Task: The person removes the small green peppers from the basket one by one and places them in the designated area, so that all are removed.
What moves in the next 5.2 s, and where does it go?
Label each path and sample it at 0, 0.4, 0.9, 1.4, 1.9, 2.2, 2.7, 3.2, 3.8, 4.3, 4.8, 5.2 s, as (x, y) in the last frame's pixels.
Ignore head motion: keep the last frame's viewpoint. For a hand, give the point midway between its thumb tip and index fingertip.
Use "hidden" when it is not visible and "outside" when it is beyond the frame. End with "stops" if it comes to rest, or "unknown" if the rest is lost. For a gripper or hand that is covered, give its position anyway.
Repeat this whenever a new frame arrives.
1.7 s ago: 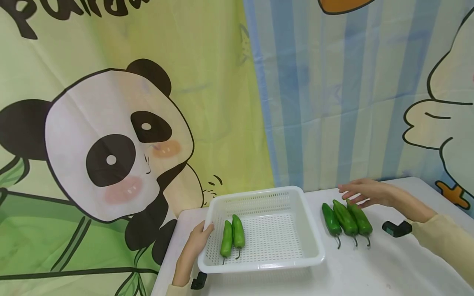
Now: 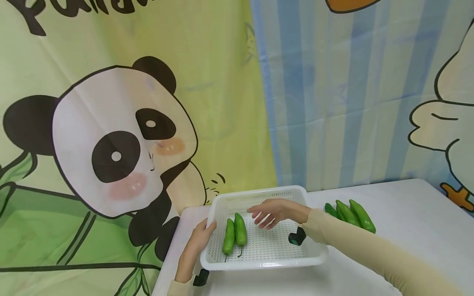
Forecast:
small green pepper: (241, 230) (241, 230) (240, 231) (240, 232) (242, 233) (243, 229) (255, 225) (266, 220) (297, 216) (326, 215) (351, 220) (372, 221)
right hand: (249, 217) (241, 225) (237, 227) (238, 229) (239, 229) (241, 225) (250, 219) (262, 215) (294, 210) (324, 209) (350, 211) (374, 207)

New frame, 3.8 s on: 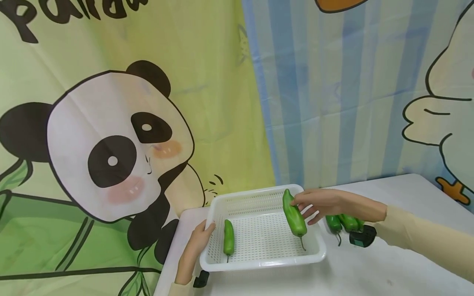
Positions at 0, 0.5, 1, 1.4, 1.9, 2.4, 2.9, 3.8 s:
small green pepper: (294, 215) (323, 213) (347, 217) (368, 217) (382, 221) (375, 216) (374, 214) (372, 212)
right hand: (291, 208) (321, 207) (346, 208) (370, 204) (380, 209) (373, 207) (372, 205) (365, 193)

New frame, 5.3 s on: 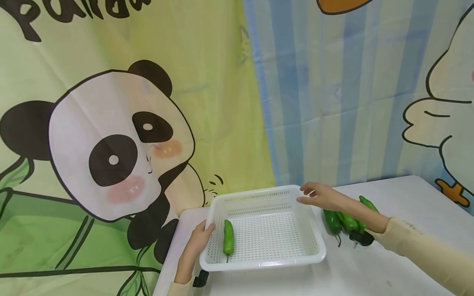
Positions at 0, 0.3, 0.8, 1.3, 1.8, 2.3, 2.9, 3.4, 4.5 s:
right hand: (298, 197) (288, 202) (270, 212) (260, 214) (248, 221) (238, 232) (229, 238) (226, 238) (227, 231)

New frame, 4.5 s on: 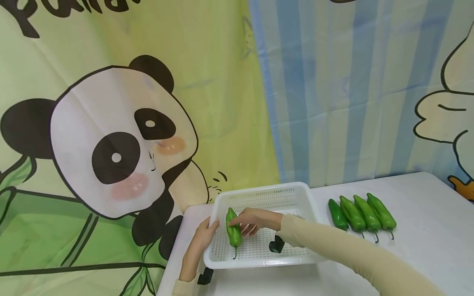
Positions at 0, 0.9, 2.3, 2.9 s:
small green pepper: (233, 229) (257, 226) (302, 201) (326, 200)
right hand: (231, 229) (253, 226) (300, 201) (326, 198)

